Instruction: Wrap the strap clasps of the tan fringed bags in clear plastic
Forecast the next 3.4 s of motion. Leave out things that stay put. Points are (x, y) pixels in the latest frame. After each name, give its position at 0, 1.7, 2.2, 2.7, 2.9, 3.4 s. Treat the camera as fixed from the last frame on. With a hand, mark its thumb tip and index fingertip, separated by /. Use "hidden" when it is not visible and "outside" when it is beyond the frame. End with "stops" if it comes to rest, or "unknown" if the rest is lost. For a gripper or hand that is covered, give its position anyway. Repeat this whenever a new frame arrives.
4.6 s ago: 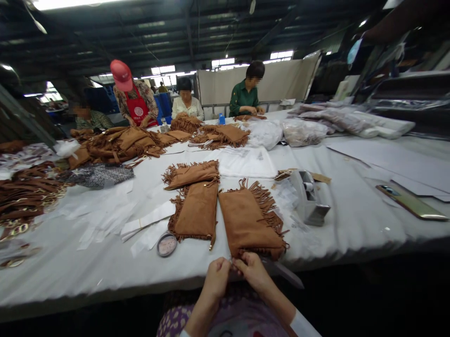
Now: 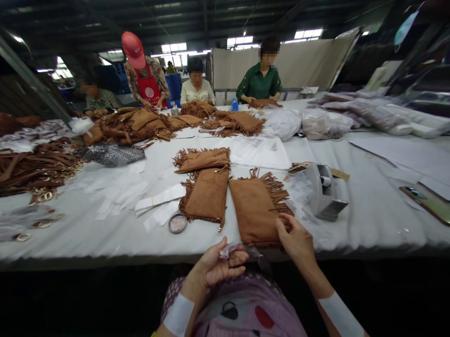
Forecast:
tan fringed bag: (257, 210) (261, 193) (235, 86) (224, 124) stops
tan fringed bag: (207, 195) (207, 195) (207, 195) (207, 195) (207, 194) (230, 202)
right hand: (277, 220)/(279, 216) (263, 173)/(257, 172) (227, 116)/(232, 123) (234, 190)/(235, 195) (216, 193)/(216, 194) (243, 196)/(236, 197)

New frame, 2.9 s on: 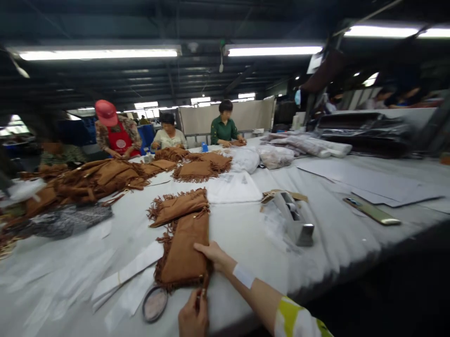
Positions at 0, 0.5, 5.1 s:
tan fringed bag: (186, 249) (211, 255) hidden
right hand: (195, 245)/(197, 246) (224, 242)/(217, 245) (259, 208)/(260, 207)

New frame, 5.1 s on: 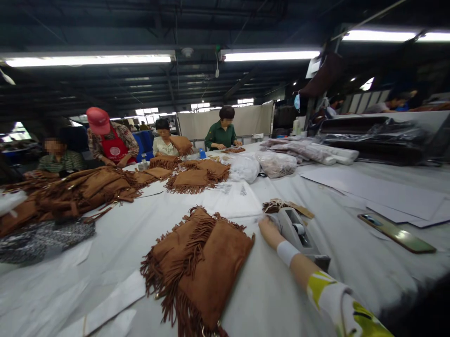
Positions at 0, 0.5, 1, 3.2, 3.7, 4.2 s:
tan fringed bag: hidden (213, 265) (206, 253) hidden hidden (198, 258)
long clear plastic sleeve: hidden hidden hidden hidden (81, 282) outside
right hand: (258, 224)/(259, 222) (236, 255)/(242, 272) (201, 310)/(211, 329) unknown

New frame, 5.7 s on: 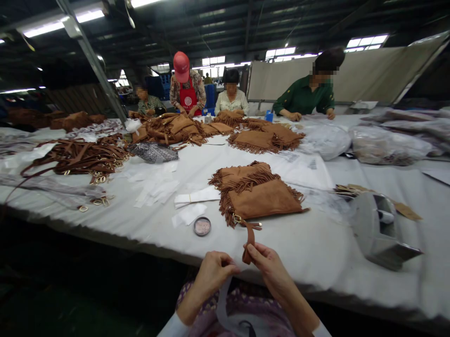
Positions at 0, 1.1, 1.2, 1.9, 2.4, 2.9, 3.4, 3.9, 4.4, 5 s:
tan fringed bag: (262, 200) (264, 201) (265, 200) (263, 205) (261, 208) (264, 207) (264, 210) stops
long clear plastic sleeve: (224, 298) (202, 287) (200, 289) (205, 284) (219, 270) (222, 268) (234, 271) (230, 273) (226, 275) (236, 246)
left hand: (238, 267)/(237, 270) (221, 259)/(218, 264) (219, 254)/(216, 260) (224, 249)/(220, 257) (241, 235)/(237, 240) (244, 235)/(243, 228) (241, 226)/(237, 218) (237, 243)/(234, 251) (231, 242)/(230, 242) (236, 254)/(242, 245)
right hand: (248, 243)/(244, 252) (227, 228)/(231, 233) (225, 229)/(228, 236) (232, 227)/(234, 232) (241, 229)/(240, 235) (246, 228)/(247, 234) (243, 233)/(238, 243) (235, 239)/(236, 248) (232, 244)/(235, 252) (232, 234)/(240, 251)

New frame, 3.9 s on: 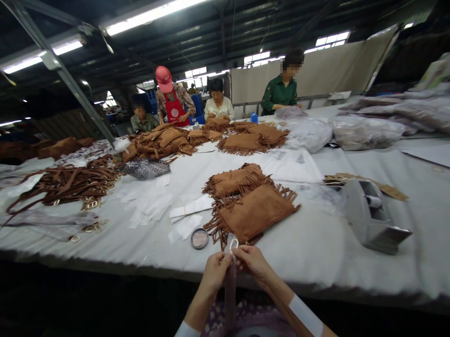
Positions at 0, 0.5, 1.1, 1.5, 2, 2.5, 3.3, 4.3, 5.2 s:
long clear plastic sleeve: (230, 286) (227, 288) (234, 255) (227, 289) (232, 294) (233, 260) (236, 259) (236, 262) (237, 263)
left hand: (233, 252)/(232, 260) (228, 252)/(228, 251) (235, 264)/(239, 253) (224, 306)/(229, 314) (239, 256)/(240, 264) (238, 262)/(236, 275) (240, 266)/(237, 277) (236, 262)/(242, 264) (235, 262)/(230, 258)
right hand: (232, 248)/(234, 257) (229, 253)/(233, 262) (228, 243)/(238, 259) (233, 240)/(239, 257) (239, 238)/(242, 259) (302, 228)/(296, 239) (413, 246)/(403, 250) (237, 260)/(242, 271) (236, 258)/(241, 267)

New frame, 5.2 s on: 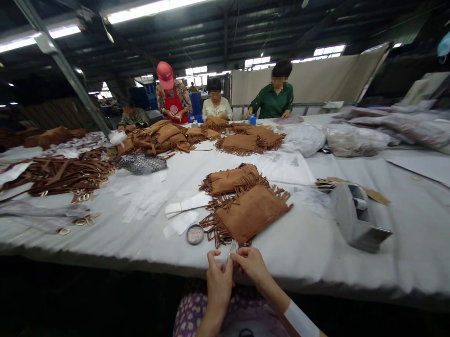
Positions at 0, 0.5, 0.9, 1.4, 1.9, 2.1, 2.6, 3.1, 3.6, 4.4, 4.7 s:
long clear plastic sleeve: (232, 256) (227, 292) (229, 291) (232, 255) (228, 288) (227, 287) (227, 268) (219, 269) stops
left hand: (230, 256)/(225, 252) (232, 255)/(234, 259) (235, 255)/(236, 259) (232, 253)/(224, 251) (229, 249)/(222, 247) (229, 244)/(228, 246) (237, 229)/(235, 237) (212, 235)/(207, 225) (177, 218)/(173, 217) (171, 217)/(172, 215) (168, 214)/(172, 216)
right hand: (231, 252)/(235, 260) (233, 253)/(236, 260) (234, 255)/(232, 255) (233, 251)/(231, 252) (245, 241)/(245, 248) (246, 244)/(248, 241) (239, 235)/(239, 241) (235, 244)/(236, 257) (236, 245)/(232, 254) (251, 248)/(240, 238) (246, 250)/(240, 250)

